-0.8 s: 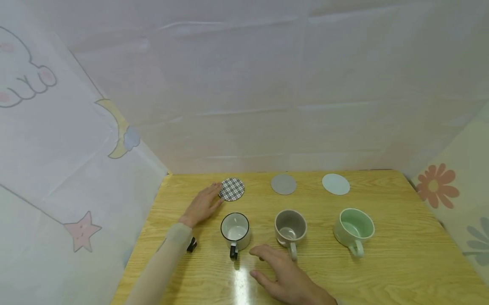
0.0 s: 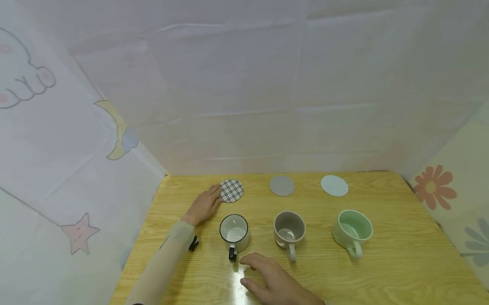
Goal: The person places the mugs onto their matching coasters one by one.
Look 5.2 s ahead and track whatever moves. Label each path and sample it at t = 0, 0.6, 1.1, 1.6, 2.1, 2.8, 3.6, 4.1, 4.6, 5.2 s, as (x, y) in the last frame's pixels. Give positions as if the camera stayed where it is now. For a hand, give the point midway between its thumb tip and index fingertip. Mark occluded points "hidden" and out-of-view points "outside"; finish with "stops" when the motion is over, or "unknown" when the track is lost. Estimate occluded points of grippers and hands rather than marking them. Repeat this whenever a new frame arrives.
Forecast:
right hand: (244, 273) (242, 265) (239, 261) (236, 261) (233, 259) (231, 261) (232, 265) (234, 265) (236, 264) (236, 256)

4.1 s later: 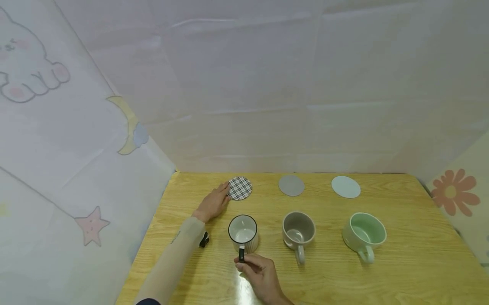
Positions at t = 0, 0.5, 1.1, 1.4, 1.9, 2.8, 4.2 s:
white mug with black rim and handle: (243, 233) (244, 230) (245, 225) (245, 221) (243, 219) (242, 213) (238, 205)
right hand: (241, 265) (242, 263) (244, 256) (244, 251) (242, 248) (241, 242) (238, 233)

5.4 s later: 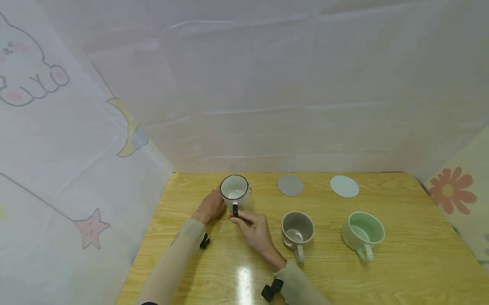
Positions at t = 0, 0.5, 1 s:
right hand: (234, 219) (233, 214) (232, 209)

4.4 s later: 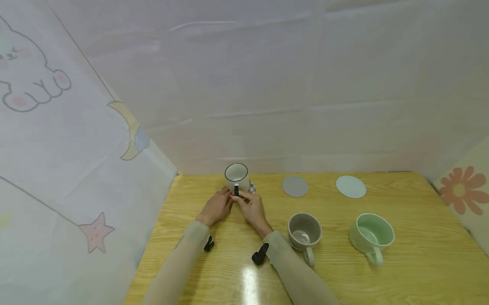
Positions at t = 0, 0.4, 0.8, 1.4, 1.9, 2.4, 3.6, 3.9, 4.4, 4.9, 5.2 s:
left hand: (239, 197) (239, 195) (239, 193) (239, 192) (239, 192) (239, 191) (236, 193) (237, 192) (237, 192) (234, 190) (230, 191)
right hand: (237, 196) (238, 196) (239, 196) (240, 197) (240, 198) (240, 198) (238, 200) (239, 201) (245, 200) (244, 205) (243, 209)

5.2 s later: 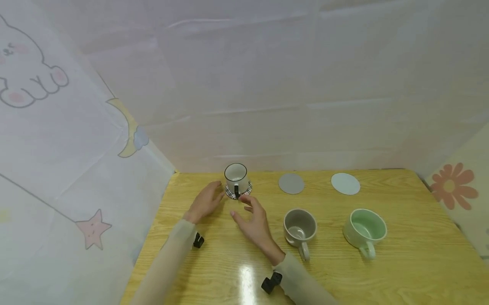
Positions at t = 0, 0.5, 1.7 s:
left hand: (227, 188) (226, 186) (238, 183)
right hand: (241, 205) (239, 217) (253, 241)

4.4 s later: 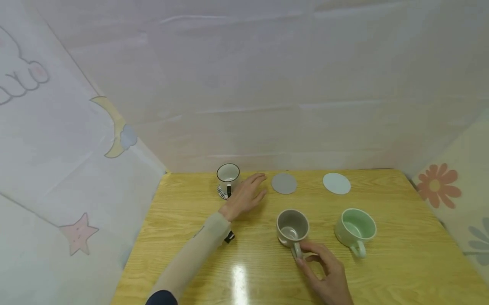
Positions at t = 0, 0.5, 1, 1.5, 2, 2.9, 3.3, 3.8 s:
left hand: (272, 184) (274, 185) (280, 186) (281, 186) stops

